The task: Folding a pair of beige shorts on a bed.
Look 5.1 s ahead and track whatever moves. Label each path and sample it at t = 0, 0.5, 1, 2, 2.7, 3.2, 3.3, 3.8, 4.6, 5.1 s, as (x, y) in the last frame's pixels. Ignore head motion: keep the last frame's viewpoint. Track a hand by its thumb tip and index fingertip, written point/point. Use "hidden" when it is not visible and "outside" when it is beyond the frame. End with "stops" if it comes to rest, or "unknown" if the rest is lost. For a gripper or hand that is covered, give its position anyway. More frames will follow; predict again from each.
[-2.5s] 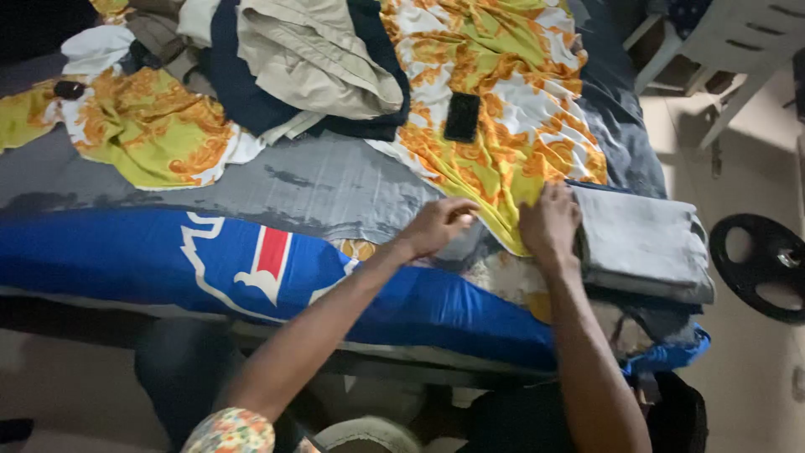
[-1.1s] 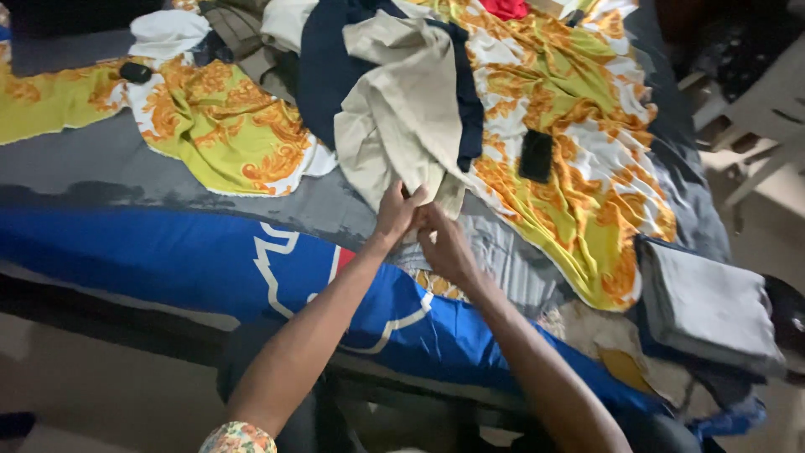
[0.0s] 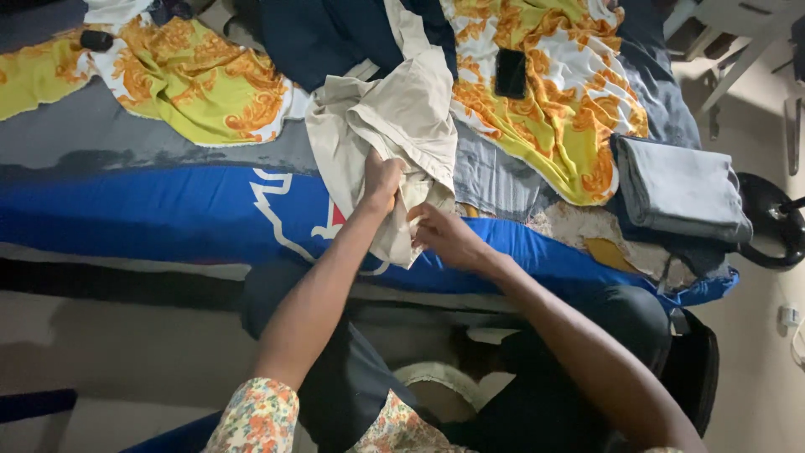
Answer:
beige shorts: (384, 145) (382, 151) (402, 147) (392, 162) (377, 178) (380, 188) (380, 188) (426, 193) (412, 142) (399, 166)
left hand: (403, 164)/(395, 142) (429, 176)/(425, 146) (452, 209)/(472, 175) (445, 143)/(439, 126) (423, 151)/(420, 144) (330, 151)/(328, 145) (341, 154)/(338, 145) (371, 138)/(383, 128) (311, 140)/(316, 137) (269, 191)/(256, 179)
right hand: (411, 235)/(407, 225) (429, 179)/(448, 138) (488, 145)/(507, 100) (484, 164)/(477, 147) (431, 251)/(408, 244) (426, 231)/(434, 214) (427, 234)/(434, 215) (491, 208)/(486, 194) (473, 225)/(465, 217) (483, 258)/(470, 249)

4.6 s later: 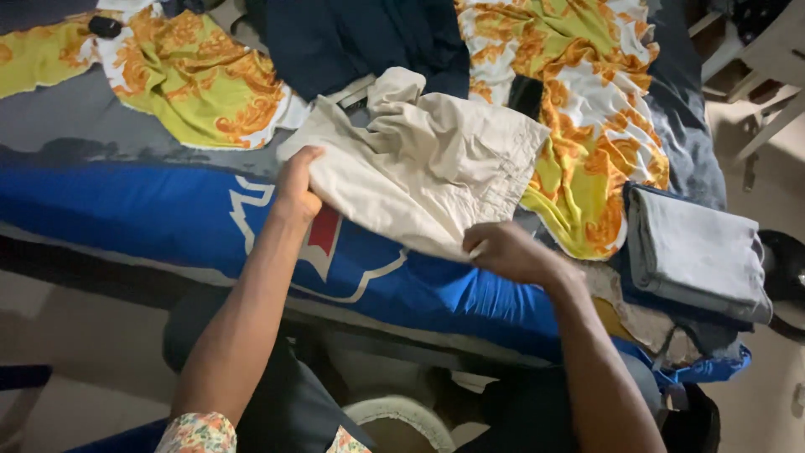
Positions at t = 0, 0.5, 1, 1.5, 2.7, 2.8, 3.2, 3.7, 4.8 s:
beige shorts: (421, 166) (408, 187) (427, 190) (431, 210) (435, 201) (428, 200) (423, 188) (415, 177) (412, 189)
left hand: (320, 148)/(327, 145) (271, 193)/(260, 180) (321, 156)/(295, 136) (380, 138)/(367, 119) (360, 129)/(355, 122) (334, 112)/(321, 101) (338, 155)/(313, 133) (319, 164)/(293, 144) (308, 166)/(296, 149)
right hand: (476, 260)/(468, 250) (482, 294)/(469, 284) (445, 224)/(444, 215) (429, 134)/(441, 110) (420, 93)/(425, 73) (401, 72)/(411, 31) (404, 129)/(398, 98) (528, 191)/(532, 171) (543, 142)/(562, 142)

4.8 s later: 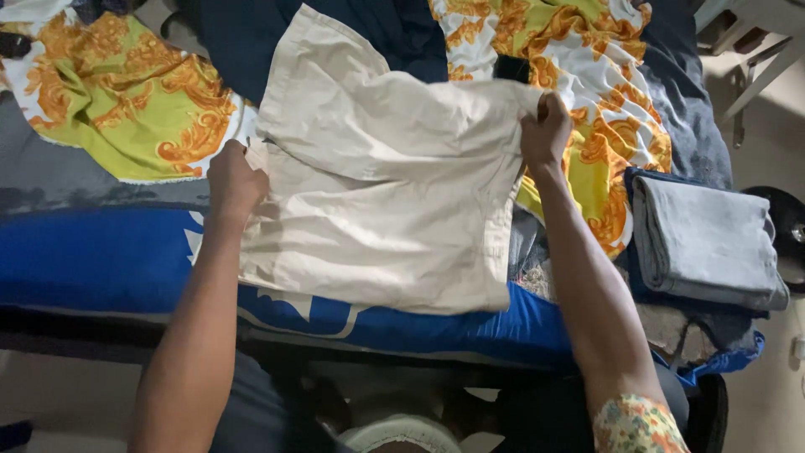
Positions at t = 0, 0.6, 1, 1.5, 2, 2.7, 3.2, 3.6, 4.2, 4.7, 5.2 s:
beige shorts: (384, 182) (372, 155) (370, 160) (372, 160) (375, 163) (394, 175) (408, 170) (397, 175) (405, 180) stops
left hand: (261, 170)/(245, 152) (446, 246)/(449, 222) (491, 292)/(487, 264) (489, 284)/(493, 277) (487, 284)/(495, 275) (537, 289)/(530, 278) (415, 233)/(407, 200) (335, 181)/(321, 149) (387, 182)/(378, 167) (394, 162)/(392, 158) (386, 167)/(382, 150)
right hand: (523, 114)/(544, 114) (503, 196)/(510, 184) (500, 185)/(501, 181) (495, 174)/(505, 169) (472, 185)/(499, 192) (506, 188)/(542, 165) (434, 238)/(436, 203) (449, 226)/(458, 192) (437, 213)/(431, 186) (435, 213)/(427, 186) (410, 244)/(398, 225)

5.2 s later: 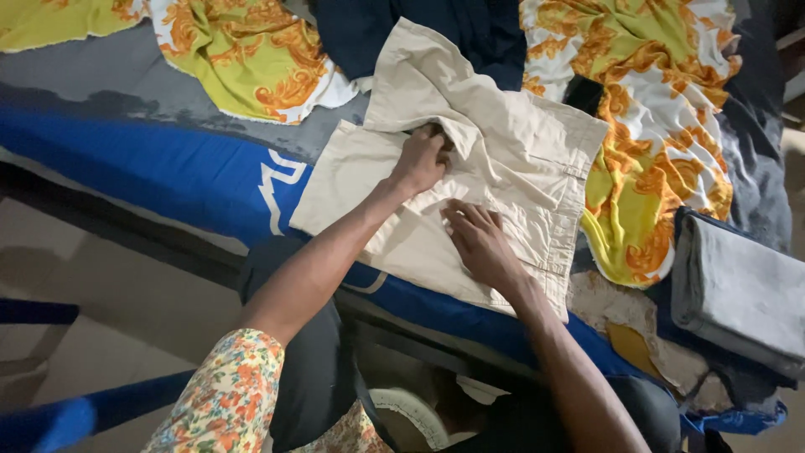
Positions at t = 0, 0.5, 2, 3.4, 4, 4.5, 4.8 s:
beige shorts: (455, 176) (452, 170) (467, 163) (463, 163) (456, 160) stops
left hand: (442, 161)/(441, 144) (444, 149)/(445, 135) (398, 180)/(396, 146) (435, 182)/(436, 153) (480, 222)/(483, 184) (481, 224)/(484, 186) (499, 246)/(503, 199)
right hand: (451, 233)/(444, 212) (430, 241)/(432, 206) (492, 225)/(513, 192) (510, 217)/(504, 199) (553, 203)/(584, 206) (562, 202)/(582, 204) (509, 221)/(524, 187)

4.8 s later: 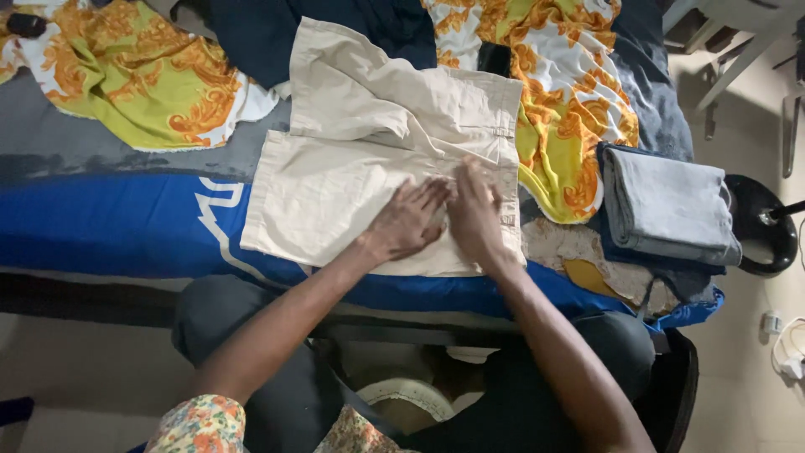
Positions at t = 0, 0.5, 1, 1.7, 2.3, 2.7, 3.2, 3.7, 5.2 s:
beige shorts: (390, 156) (392, 153) (394, 150) (399, 161) (401, 160) (396, 164) (401, 163) (394, 162) (391, 182)
left hand: (448, 225)/(443, 180) (407, 189)/(408, 160) (435, 235)/(439, 202) (367, 189)/(364, 157) (335, 158)/(313, 130) (397, 230)/(394, 192) (325, 195)/(310, 166) (351, 150)/(331, 131) (359, 133)/(361, 128)
right hand: (453, 199)/(459, 164) (470, 201)/(492, 171) (443, 219)/(454, 179) (449, 216)/(461, 180) (401, 189)/(409, 159) (401, 191)/(410, 161) (447, 182)/(461, 161) (431, 165)/(431, 153) (464, 116)/(460, 103)

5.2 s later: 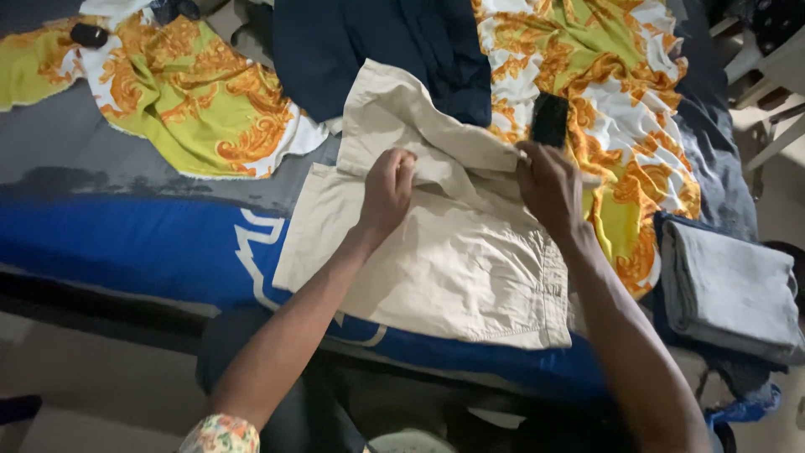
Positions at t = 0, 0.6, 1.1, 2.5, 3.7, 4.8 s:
beige shorts: (434, 220) (429, 227) (423, 226) (413, 232) (427, 238) (426, 241)
left hand: (408, 165)/(411, 160) (357, 150)/(352, 161) (326, 196)/(328, 189) (284, 214)/(272, 211) (362, 162)/(364, 147) (438, 171)/(439, 162)
right hand: (522, 160)/(520, 147) (516, 275)/(517, 247) (541, 292)/(531, 284) (546, 314)/(529, 306) (481, 285)/(485, 272) (479, 298)/(481, 281)

